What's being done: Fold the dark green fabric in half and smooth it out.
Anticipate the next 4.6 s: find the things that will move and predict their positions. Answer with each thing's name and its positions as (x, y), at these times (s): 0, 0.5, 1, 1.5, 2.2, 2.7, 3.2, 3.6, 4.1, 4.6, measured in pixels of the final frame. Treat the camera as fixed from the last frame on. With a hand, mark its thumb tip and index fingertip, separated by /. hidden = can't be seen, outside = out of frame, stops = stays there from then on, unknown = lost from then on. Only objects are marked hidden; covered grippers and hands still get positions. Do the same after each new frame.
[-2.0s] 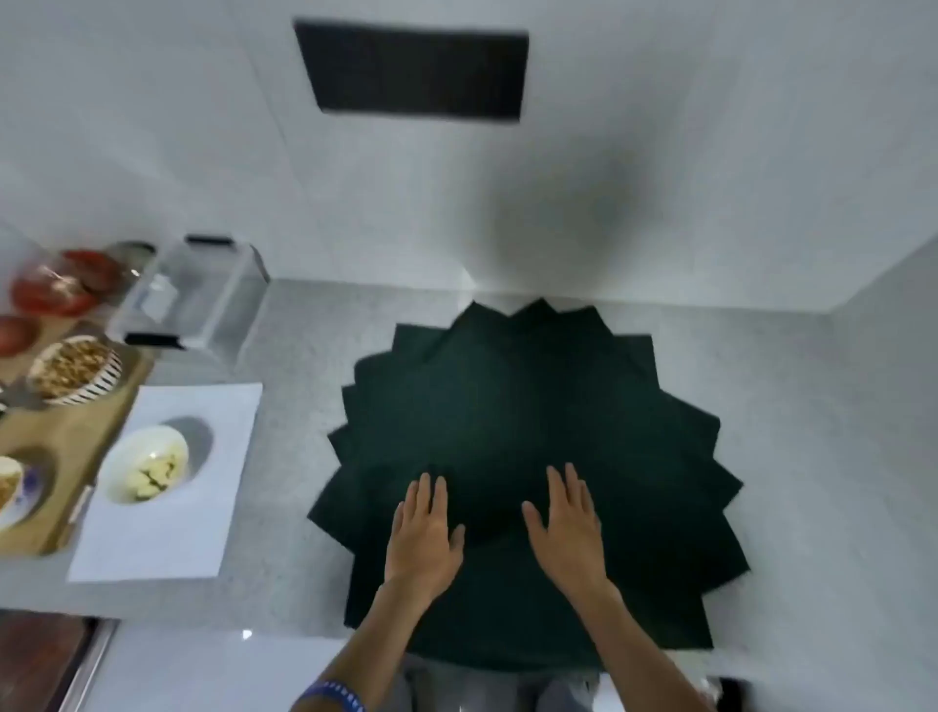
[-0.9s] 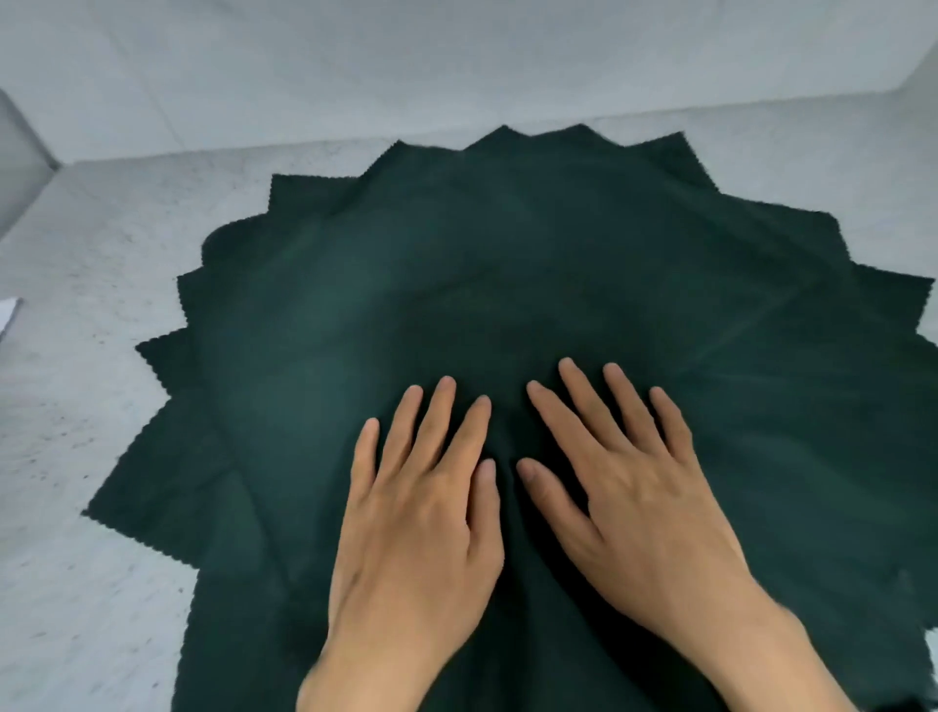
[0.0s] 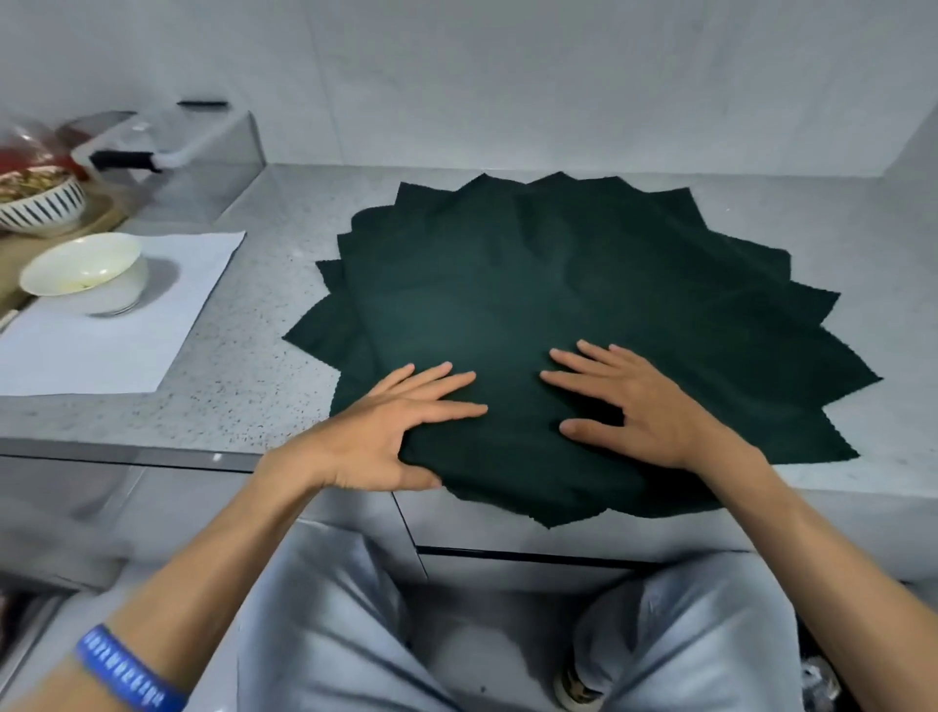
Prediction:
dark green cloth with zigzag edges: (564, 330) (555, 333) (556, 319) (556, 296) (562, 304) (550, 344) (543, 339) (547, 339) (557, 334) (594, 339)
left hand: (447, 480)/(487, 405) (472, 444)/(493, 420) (432, 403)/(489, 391) (472, 321)/(478, 274) (471, 370)/(492, 364) (534, 417)/(507, 351) (521, 365)/(493, 321) (464, 353)/(446, 303) (434, 391)/(457, 380) (496, 293)/(504, 260)
right hand: (563, 421)/(540, 372) (572, 407)/(556, 368) (570, 456)/(543, 371) (597, 301)/(611, 256) (629, 358)/(591, 349) (626, 378)/(600, 340) (601, 323)/(594, 298) (681, 289)/(700, 279) (706, 296)/(724, 311) (704, 355)/(724, 370)

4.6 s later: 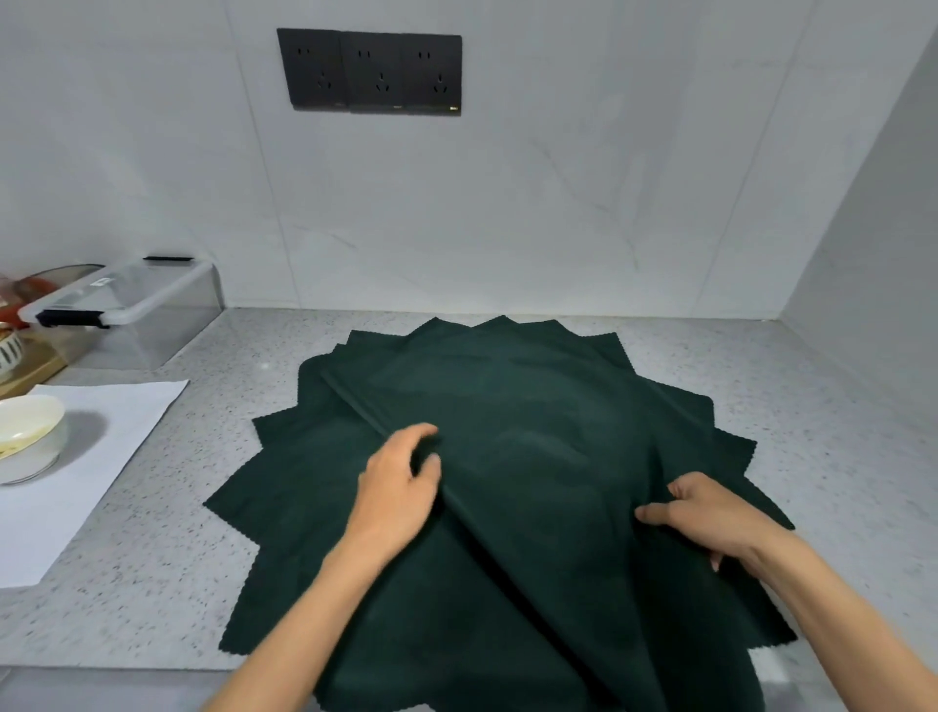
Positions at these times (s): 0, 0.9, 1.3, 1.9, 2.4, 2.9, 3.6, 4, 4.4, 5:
dark green cloth with zigzag edges: (542, 477) (513, 491) (479, 502) (473, 496) (458, 484) (456, 493) (464, 504) (469, 509) (458, 483) (487, 481)
left hand: (429, 454)/(437, 419) (450, 509)/(462, 495) (320, 507)/(337, 472) (351, 480)/(348, 491) (264, 495)/(263, 452) (300, 592)/(352, 549) (266, 601)/(359, 557) (328, 545)/(349, 540) (283, 594)/(322, 590) (440, 536)/(437, 495)
right hand: (636, 514)/(659, 529) (608, 497)/(584, 475) (578, 471)/(605, 462) (560, 467)/(570, 436) (604, 486)/(569, 475) (498, 615)/(491, 547) (475, 602)/(479, 604) (353, 672)/(392, 601) (620, 664)/(583, 624) (576, 531)/(581, 493)

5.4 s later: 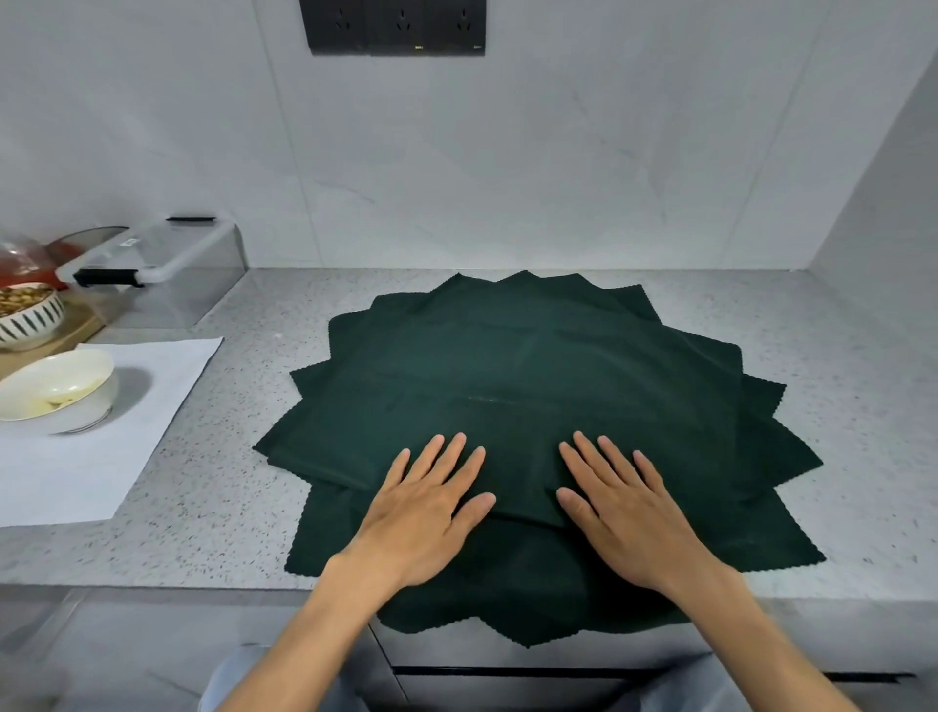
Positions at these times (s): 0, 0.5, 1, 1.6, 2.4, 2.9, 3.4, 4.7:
dark green cloth with zigzag edges: (520, 423) (519, 422) (520, 418) (518, 412) (530, 440) (539, 443) stops
left hand: (484, 493)/(481, 442) (446, 488)/(484, 448) (432, 410)/(450, 376) (438, 420)/(441, 379) (365, 540)/(395, 502) (333, 513)/(319, 486) (351, 510)/(332, 491) (400, 520)/(398, 501)
right hand: (581, 498)/(566, 438) (586, 436)/(575, 400) (602, 425)/(603, 421) (588, 423)/(589, 395) (729, 552)/(674, 503) (768, 505)/(793, 505) (761, 516)/(771, 514) (707, 506)/(709, 480)

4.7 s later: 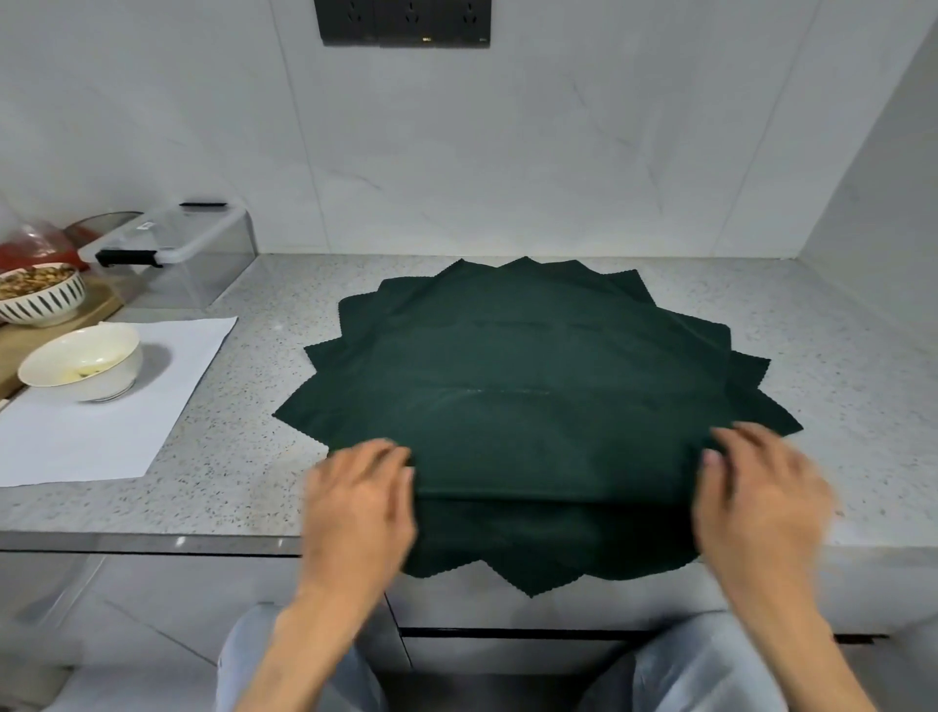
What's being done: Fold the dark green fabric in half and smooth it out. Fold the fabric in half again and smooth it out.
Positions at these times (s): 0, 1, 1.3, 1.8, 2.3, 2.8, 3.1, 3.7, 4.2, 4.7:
dark green cloth with zigzag edges: (542, 411) (541, 413) (541, 413) (544, 402) (559, 365) (540, 357) stops
left hand: (413, 471)/(411, 457) (512, 513)/(505, 468) (465, 497)/(467, 442) (341, 490)/(382, 457) (341, 358)/(352, 341) (400, 310)/(392, 314) (398, 347)/(392, 322) (377, 376)/(379, 368) (376, 385)/(375, 384) (473, 367)/(484, 394)
right hand: (692, 457)/(695, 437) (671, 516)/(699, 480) (747, 511)/(760, 468) (749, 504)/(712, 463) (793, 347)/(780, 359) (681, 320)/(687, 334) (691, 347)/(704, 331) (714, 384)/(710, 383) (715, 396)/(713, 396) (504, 341)/(499, 321)

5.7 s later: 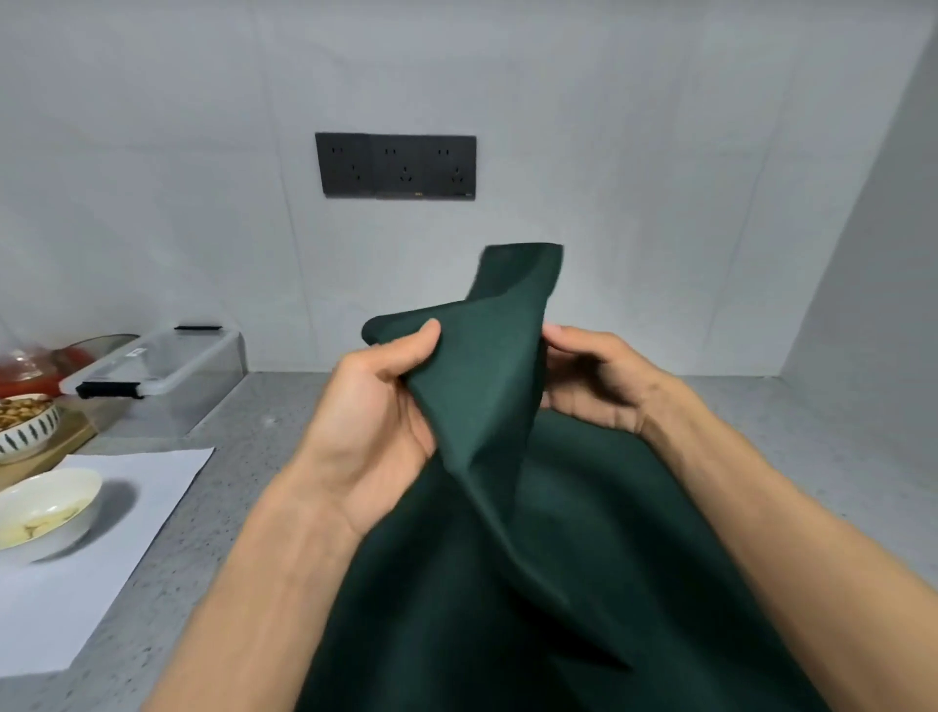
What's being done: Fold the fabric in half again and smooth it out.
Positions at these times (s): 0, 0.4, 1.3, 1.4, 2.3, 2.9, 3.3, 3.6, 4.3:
dark green cloth with zigzag edges: (491, 404) (515, 460) (502, 496) (500, 524) (504, 521) (494, 502) (497, 502) (502, 507) (509, 552)
left hand: (439, 332)/(495, 324) (414, 184)/(477, 211) (410, 547)/(484, 531) (407, 593)/(483, 581) (501, 580)/(492, 531) (473, 451)/(464, 429) (486, 447)/(477, 423) (493, 451)/(481, 426) (477, 616)/(481, 559)
right hand: (533, 335)/(490, 343) (627, 221)/(580, 222) (602, 554)/(560, 542) (604, 591)/(559, 595) (545, 502)/(536, 499) (512, 436)/(503, 428) (528, 429)/(518, 421) (521, 438)/(520, 430) (560, 572)/(541, 533)

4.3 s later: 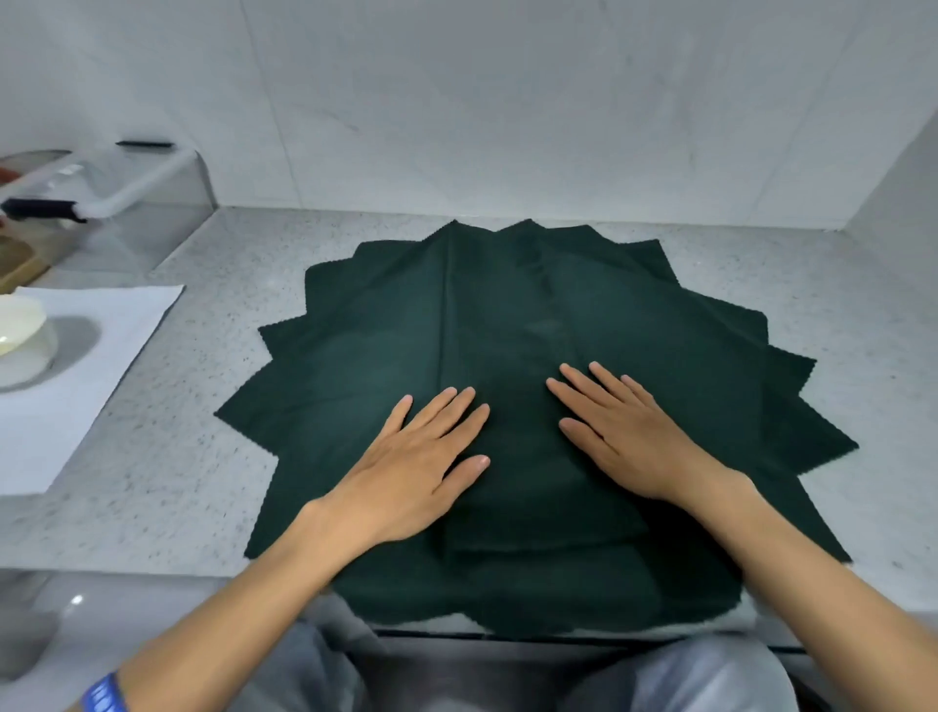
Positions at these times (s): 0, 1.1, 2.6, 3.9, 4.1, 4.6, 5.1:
dark green cloth with zigzag edges: (516, 396) (519, 430) (510, 347) (510, 336) (512, 342) (519, 404) (517, 389)
left hand: (477, 457)/(484, 403) (424, 501)/(493, 454) (470, 380)/(456, 351) (432, 359)/(466, 340) (428, 355)/(469, 344) (437, 415)/(449, 420) (446, 421)/(448, 411)
right hand: (572, 419)/(552, 381) (622, 510)/(569, 484) (571, 354)/(585, 372) (572, 363)/(552, 336) (593, 359)/(556, 354) (578, 418)/(587, 439) (590, 387)/(587, 413)

